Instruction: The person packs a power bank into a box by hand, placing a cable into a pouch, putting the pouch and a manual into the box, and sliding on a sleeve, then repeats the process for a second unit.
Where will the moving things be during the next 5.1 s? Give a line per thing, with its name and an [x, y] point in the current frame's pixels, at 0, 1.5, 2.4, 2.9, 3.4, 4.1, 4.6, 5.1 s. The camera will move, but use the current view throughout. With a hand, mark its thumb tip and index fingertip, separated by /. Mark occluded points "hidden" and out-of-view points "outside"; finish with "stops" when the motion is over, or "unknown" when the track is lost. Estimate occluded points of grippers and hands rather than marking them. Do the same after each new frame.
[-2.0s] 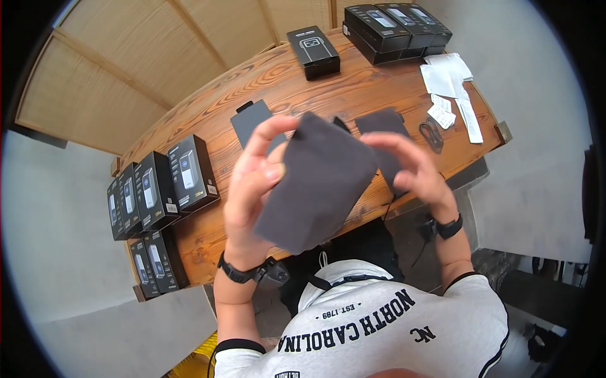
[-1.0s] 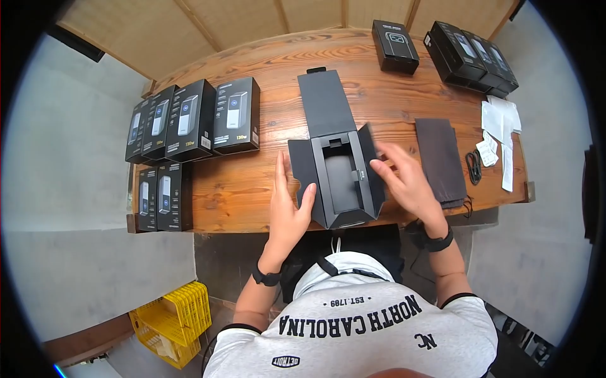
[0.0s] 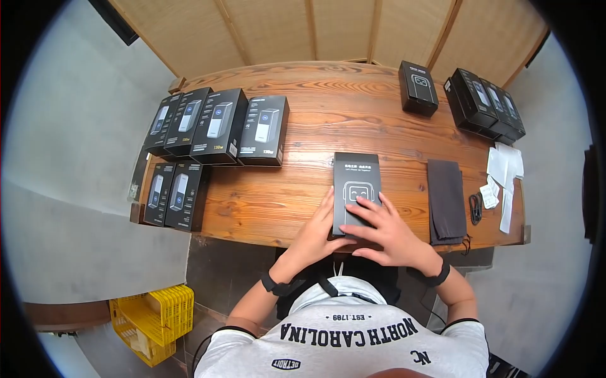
black inner box with robot logo: [357, 193] [387, 82] stops
black printed power bank sleeve: [263, 129] [268, 128] [290, 135] [331, 188] [340, 208] [209, 217] [150, 187] [155, 187]
black inner box with robot logo: hidden hidden hidden hidden [389, 204] [365, 217] [362, 206] [364, 204]
left hand: [352, 242]/[348, 198] [291, 162]/[284, 131] [295, 167]/[294, 124] [300, 201]/[284, 193] [303, 212]/[299, 215] [172, 230]/[174, 220] [137, 214]/[141, 208] [175, 215]/[170, 207]
right hand: [360, 247]/[345, 227] [381, 178]/[368, 159] [384, 193]/[380, 171] [377, 205]/[377, 179] [374, 240]/[387, 186] [393, 245]/[392, 194] [385, 236]/[393, 190] [384, 234]/[392, 193]

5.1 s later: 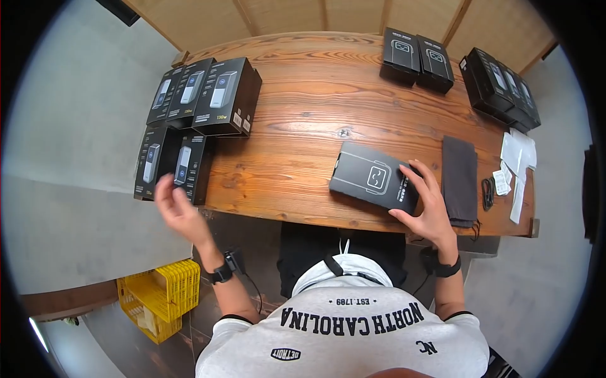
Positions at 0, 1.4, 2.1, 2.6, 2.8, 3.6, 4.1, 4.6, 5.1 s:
white folded manual: hidden hidden hidden [369, 177] [369, 177] [365, 177] [500, 176] [516, 199] [520, 201]
small white paper card: hidden hidden hidden hidden hidden hidden [371, 177] [376, 180] [411, 199]
left hand: [176, 189]/[171, 181] [373, 180]/[370, 131] [354, 173]/[348, 135] [353, 172]/[347, 127] [331, 173]/[339, 146] [352, 188]/[348, 184] [355, 194]/[363, 181] [362, 190]/[381, 166] [388, 196]/[415, 184]
right hand: [395, 211]/[404, 169] [364, 200]/[391, 155] [367, 188]/[393, 149] [405, 182]/[410, 150] [406, 180]/[404, 158] [368, 184]/[378, 176] [502, 175]/[499, 172] [517, 198]/[521, 199] [428, 198]/[426, 172]

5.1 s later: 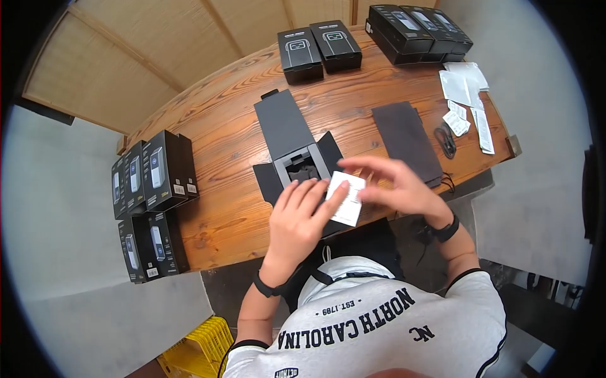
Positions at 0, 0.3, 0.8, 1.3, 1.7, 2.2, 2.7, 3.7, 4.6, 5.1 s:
black inner box with robot logo: [305, 180] [305, 180] [305, 180] [305, 180] [305, 180] [305, 180] [305, 180] [305, 180] [305, 180] [305, 198]
small white paper card: [345, 198] [414, 122] [457, 118] stops
gray drawstring pouch: [303, 174] [303, 174] [305, 190] [306, 189] [270, 187] [296, 183] [312, 185] [317, 184] [408, 143] [408, 145]
left hand: [322, 205]/[341, 182] [313, 206]/[318, 180] [307, 213]/[303, 191] [302, 195]/[295, 181] [241, 191]/[235, 182] [257, 201]/[255, 174] [242, 196]/[248, 205] [265, 175]/[269, 182] [253, 183]/[255, 168] [272, 209]/[269, 183]
right hand: [363, 188]/[350, 163] [419, 128]/[417, 105] [458, 119]/[463, 99] [349, 174]/[343, 162] [313, 187]/[309, 154] [351, 169]/[324, 154] [379, 152]/[364, 139] [451, 132]/[453, 120] [419, 123]/[417, 108] [341, 164]/[340, 138]

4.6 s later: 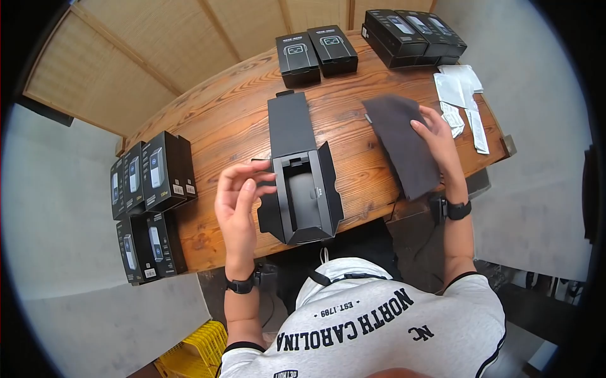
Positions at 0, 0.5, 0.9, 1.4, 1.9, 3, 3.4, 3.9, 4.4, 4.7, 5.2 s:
black inner box with robot logo: [303, 197] [298, 199] [296, 198] [278, 182] [244, 90] [251, 77] stops
black printed power bank sleeve: [164, 171] [164, 171] [164, 171] [164, 171] [164, 171] [165, 167] [209, 168] [308, 190] [308, 193] [302, 200] [236, 215]
black inner box with robot logo: hidden hidden hidden hidden hidden hidden hidden hidden hidden [350, 188] [321, 191]
left hand: [253, 180]/[255, 165] [270, 208]/[268, 183] [318, 246]/[297, 199] [298, 225]/[291, 192] [248, 118]/[248, 90] [181, 187]/[139, 185] [213, 205]/[188, 188] [287, 233]/[268, 196] [279, 214]/[270, 222] [265, 212]/[258, 219] [195, 229]/[199, 222]
right hand: [414, 124]/[412, 109] [338, 164]/[337, 140] [319, 175]/[301, 168] [332, 199]/[315, 193] [334, 199]/[323, 196] [333, 198]/[323, 198] [333, 196]/[325, 192] [348, 178]/[344, 157] [338, 202]/[344, 168] [343, 214]/[346, 158] [356, 215]/[342, 156]

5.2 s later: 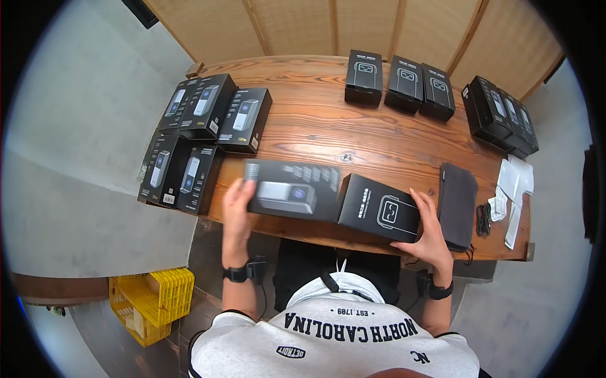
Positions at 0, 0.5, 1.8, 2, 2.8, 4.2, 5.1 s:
black printed power bank sleeve: [292, 190] [188, 171] stops
black inner box with robot logo: [381, 209] [378, 202] [381, 214] [376, 218] [365, 209] [366, 201] [366, 201]
white folded manual: hidden hidden hidden hidden [363, 207] [490, 193] [517, 223]
left hand: [249, 182]/[254, 178] [168, 202]/[173, 192] [352, 220]/[351, 190] [345, 184]/[343, 170] [333, 210]/[322, 168] [332, 217]/[348, 207] [329, 216]/[347, 206]
right hand: [396, 244]/[414, 189] [394, 237]/[413, 187] [405, 248]/[423, 191] [416, 224]/[427, 183] [403, 215]/[403, 196] [489, 200]/[485, 199] [521, 221]/[519, 221]

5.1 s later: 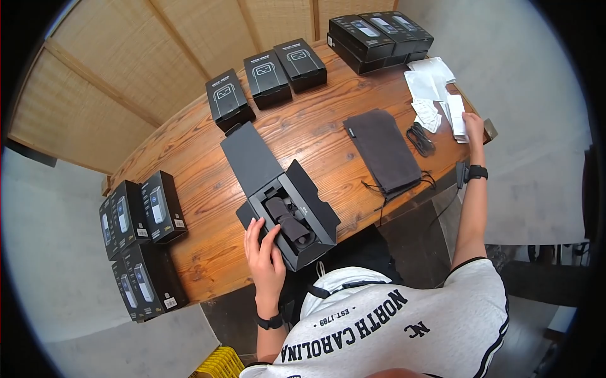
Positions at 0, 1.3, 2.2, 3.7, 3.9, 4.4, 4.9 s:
gray drawstring pouch: [288, 220] [278, 212] [287, 242] [291, 253] [293, 216] [300, 204] [335, 206]
left hand: [268, 246]/[276, 228] [271, 243]/[265, 224] [286, 249]/[274, 239] [284, 256]/[253, 228] [284, 255]/[270, 228] [288, 250]/[284, 243] [322, 220]/[316, 227]
right hand: [461, 110]/[459, 112] [287, 225]/[291, 215] [304, 234]/[291, 230] [295, 245]/[284, 233] [299, 209]/[289, 199] [330, 149]/[312, 147] [364, 168]/[348, 165]

